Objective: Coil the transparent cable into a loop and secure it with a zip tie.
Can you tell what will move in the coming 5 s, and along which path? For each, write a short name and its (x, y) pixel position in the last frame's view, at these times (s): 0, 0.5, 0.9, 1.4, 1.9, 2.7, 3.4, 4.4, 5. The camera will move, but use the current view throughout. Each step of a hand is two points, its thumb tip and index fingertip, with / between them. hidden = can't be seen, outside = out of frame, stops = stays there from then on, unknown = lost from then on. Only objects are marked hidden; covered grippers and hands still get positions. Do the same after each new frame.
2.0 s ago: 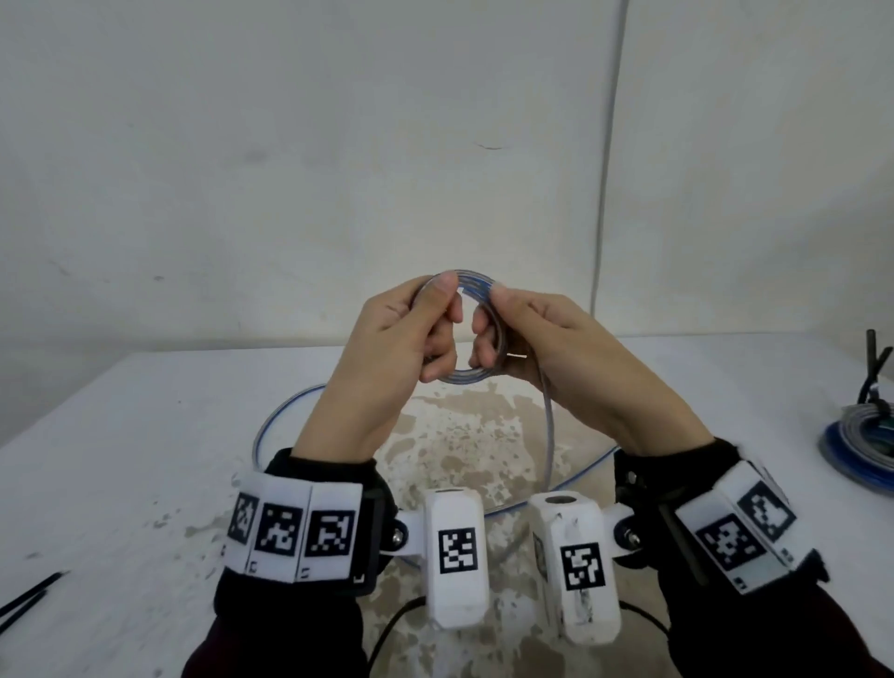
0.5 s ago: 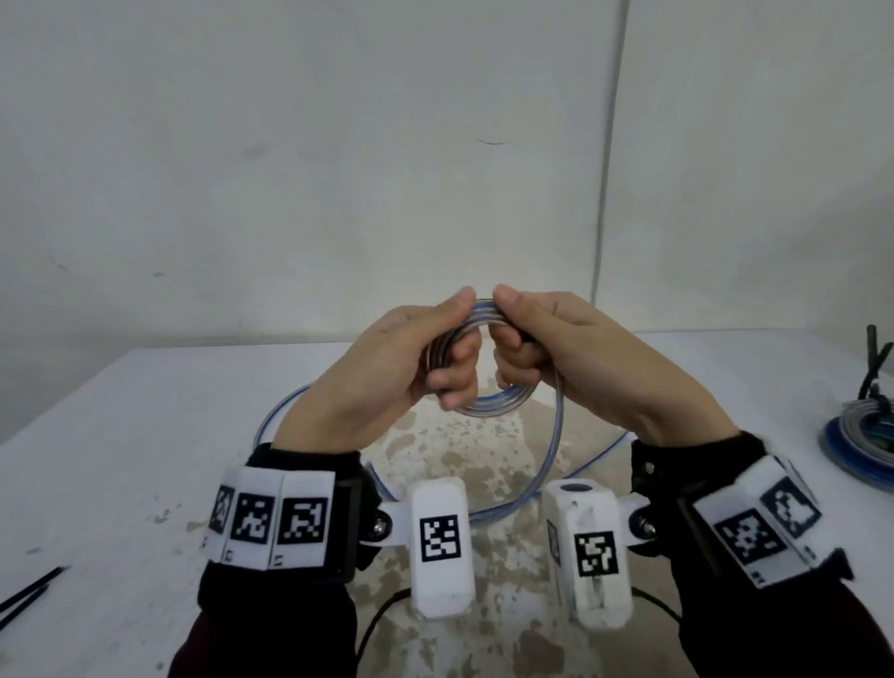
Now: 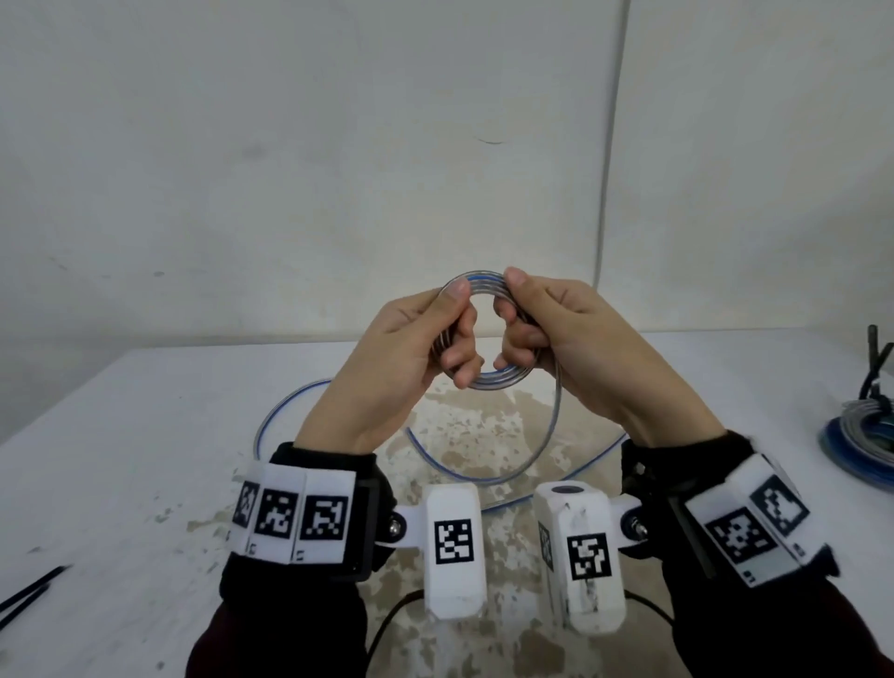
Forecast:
transparent cable with blue core: (485, 331) (476, 362) (464, 358) (460, 307) (480, 339) (485, 337) (476, 306) (469, 306) (487, 347)
left hand: (464, 284)/(465, 336) (472, 310)/(473, 353) (459, 303)/(459, 349) (428, 252)/(437, 302) (463, 281)/(461, 332) (459, 280)/(462, 329) (443, 253)/(441, 307) (429, 245)/(440, 303) (475, 286)/(457, 342)
right hand: (506, 268)/(505, 318) (480, 303)/(481, 351) (470, 305)/(472, 348) (499, 270)/(476, 311) (496, 282)/(491, 327) (509, 268)/(487, 311) (512, 260)/(473, 297) (511, 264)/(474, 299) (501, 280)/(490, 331)

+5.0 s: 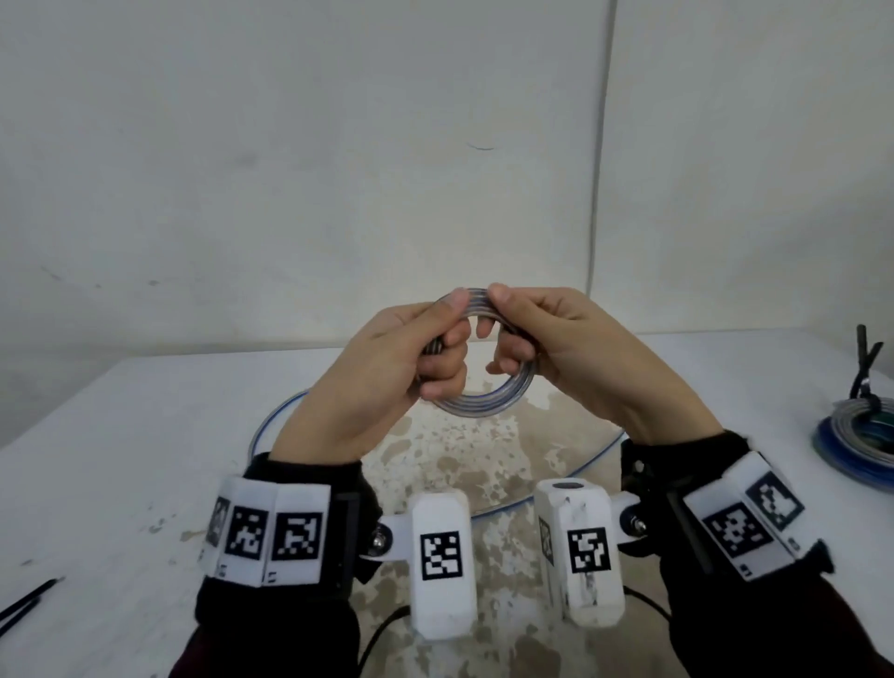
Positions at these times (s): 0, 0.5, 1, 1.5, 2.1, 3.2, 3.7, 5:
transparent cable with blue core: (478, 352) (472, 333) (460, 345) (257, 503) (4, 602) (345, 381) (430, 371) (438, 385)
black zip tie: (25, 598) (25, 598) (25, 598) (25, 598) hidden (265, 327) (342, 323) (436, 376)
left hand: (466, 292)/(448, 348) (446, 266)/(436, 328) (428, 289)/(423, 298) (109, 479)/(85, 513) outside (259, 320)/(258, 338) (347, 339)/(375, 301) (425, 314)/(430, 323)
right hand: (491, 285)/(481, 336) (502, 270)/(490, 328) (481, 269)/(473, 326) (266, 411)/(271, 474) (33, 485)/(18, 562) (359, 292)/(365, 359) (438, 298)/(446, 352) (437, 311)/(454, 365)

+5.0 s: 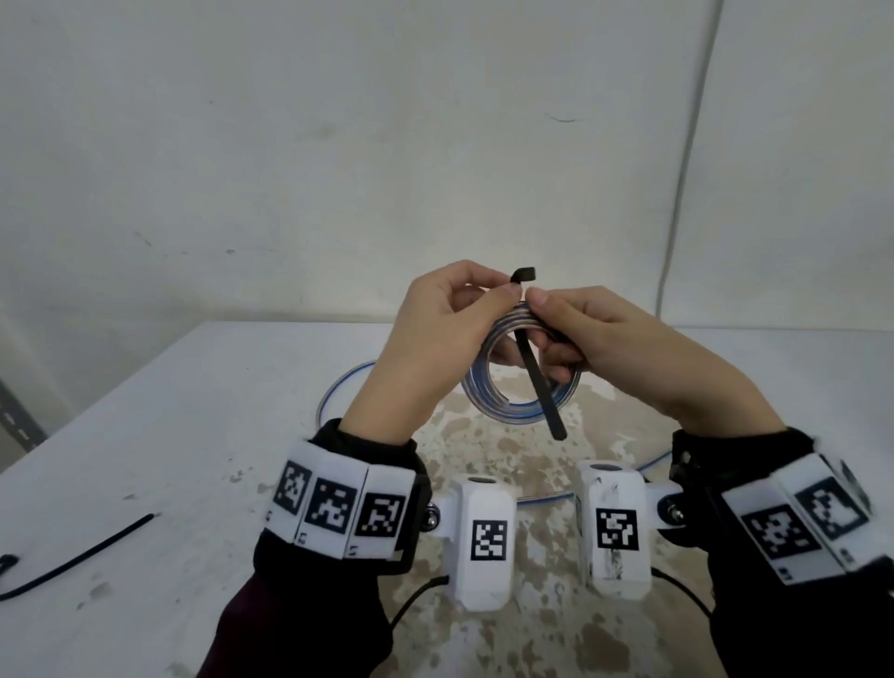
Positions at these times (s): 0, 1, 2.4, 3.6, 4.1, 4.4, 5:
transparent cable with blue core: (521, 363) (492, 341) (488, 354) stops
black zip tie: (528, 352) (521, 305) (523, 330) (538, 320) stops
left hand: (512, 290)/(516, 299) (473, 261)/(477, 269) (492, 272)/(502, 283) (490, 270)/(491, 292) (494, 268)/(490, 291) (490, 270)/(489, 292) (488, 272)/(493, 286)
right hand: (525, 287)/(541, 344) (527, 262)/(512, 310) (507, 288)/(521, 342) (525, 270)/(536, 322) (530, 266)/(538, 317) (528, 266)/(547, 319) (521, 272)/(539, 325)

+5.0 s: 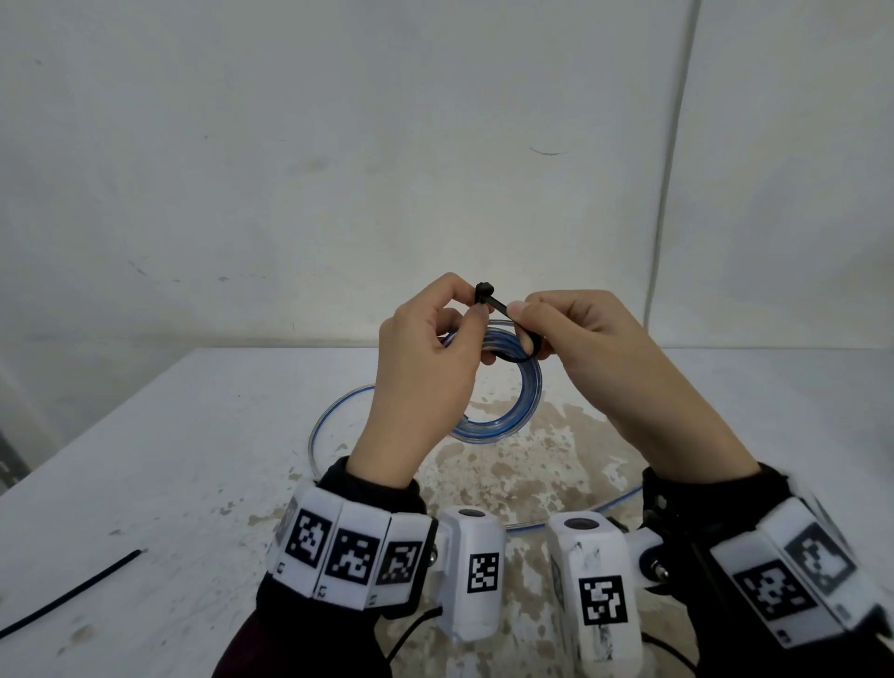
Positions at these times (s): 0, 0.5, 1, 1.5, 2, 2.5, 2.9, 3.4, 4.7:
transparent cable with blue core: (486, 383) (485, 382) (482, 382) (480, 386) (495, 406) (496, 401) (496, 401) (548, 396) (468, 352)
black zip tie: (529, 352) (530, 352) (525, 354) (524, 348) (539, 355) (521, 314) (529, 309) (563, 285) (451, 269)
left hand: (478, 303)/(483, 316) (477, 303)/(483, 315) (487, 300)/(495, 313) (498, 308)/(512, 319) (520, 330)/(540, 341) (506, 311)/(519, 342) (506, 313)/(536, 328) (528, 314)/(560, 328) (438, 270)/(476, 280)
right hand: (510, 303)/(528, 355) (511, 301)/(530, 352) (515, 296)/(527, 351) (508, 291)/(508, 324) (533, 305)/(540, 313) (532, 289)/(512, 318) (521, 293)/(532, 310) (558, 258)/(569, 282) (517, 382)/(500, 330)

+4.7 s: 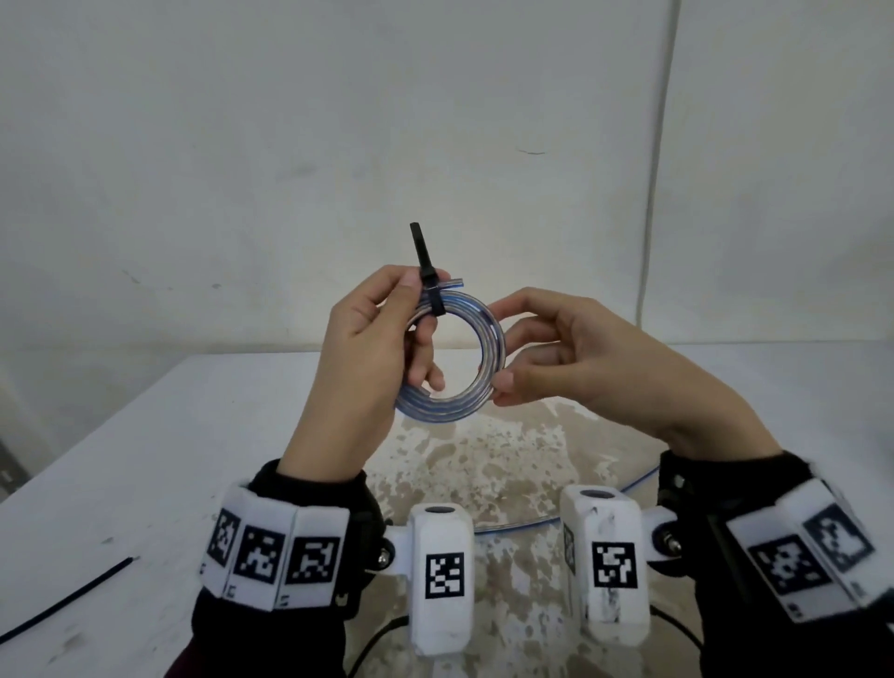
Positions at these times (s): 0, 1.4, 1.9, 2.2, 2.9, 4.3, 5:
transparent cable with blue core: (446, 355) (433, 351) (436, 354) (468, 357) (474, 360) (473, 396) (473, 408)
black zip tie: (427, 273) (404, 267) (414, 272) (441, 267) (449, 271) (517, 302) (518, 311)
left hand: (414, 274)/(452, 283) (414, 268)/(423, 280) (420, 271)/(433, 280) (457, 280)/(459, 293) (462, 284)/(485, 299) (494, 332)/(500, 330) (516, 343)/(519, 362)
right hand: (494, 383)/(478, 332) (484, 316)/(469, 282) (483, 337)/(462, 280) (489, 272)/(488, 302) (511, 295)/(513, 308) (503, 299)/(504, 319) (508, 310)/(512, 332)

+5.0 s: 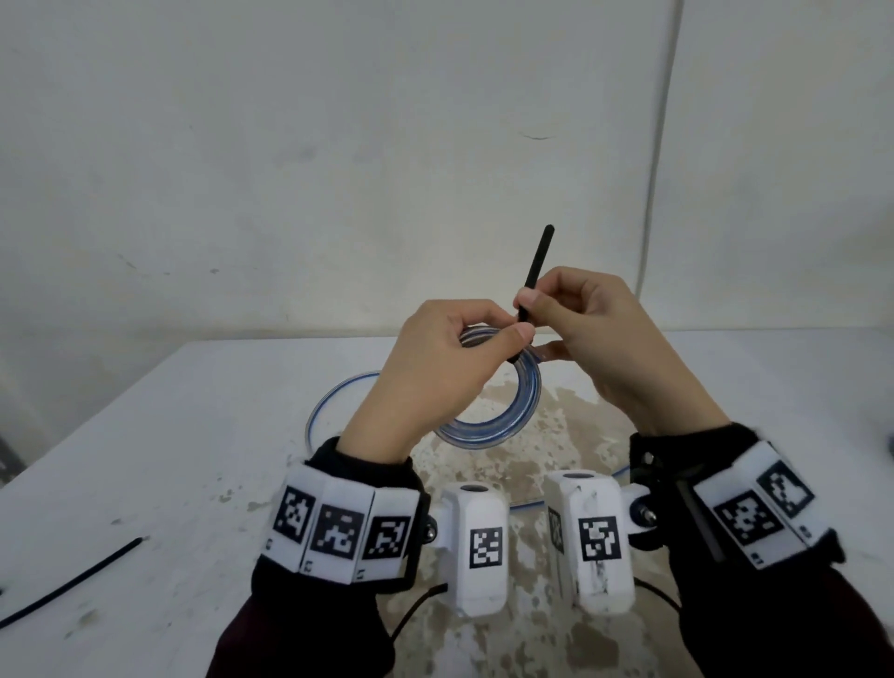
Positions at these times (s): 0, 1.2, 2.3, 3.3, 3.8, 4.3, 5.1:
transparent cable with blue core: (483, 387) (507, 377) (443, 325) (490, 378) (481, 373) (498, 364) (471, 377)
black zip tie: (528, 292) (532, 280) (418, 259) (529, 282) (532, 282) (554, 278) (528, 285)
left hand: (527, 323)/(528, 342) (499, 318)/(513, 333) (427, 263)/(428, 266) (486, 307)/(517, 313) (515, 311)/(510, 338) (492, 274)/(513, 304) (465, 315)/(469, 321)
right hand: (517, 292)/(521, 313) (522, 273)/(524, 290) (479, 330)/(474, 333) (511, 281)/(515, 305) (509, 286)/(518, 311) (535, 273)/(547, 296) (492, 301)/(504, 307)

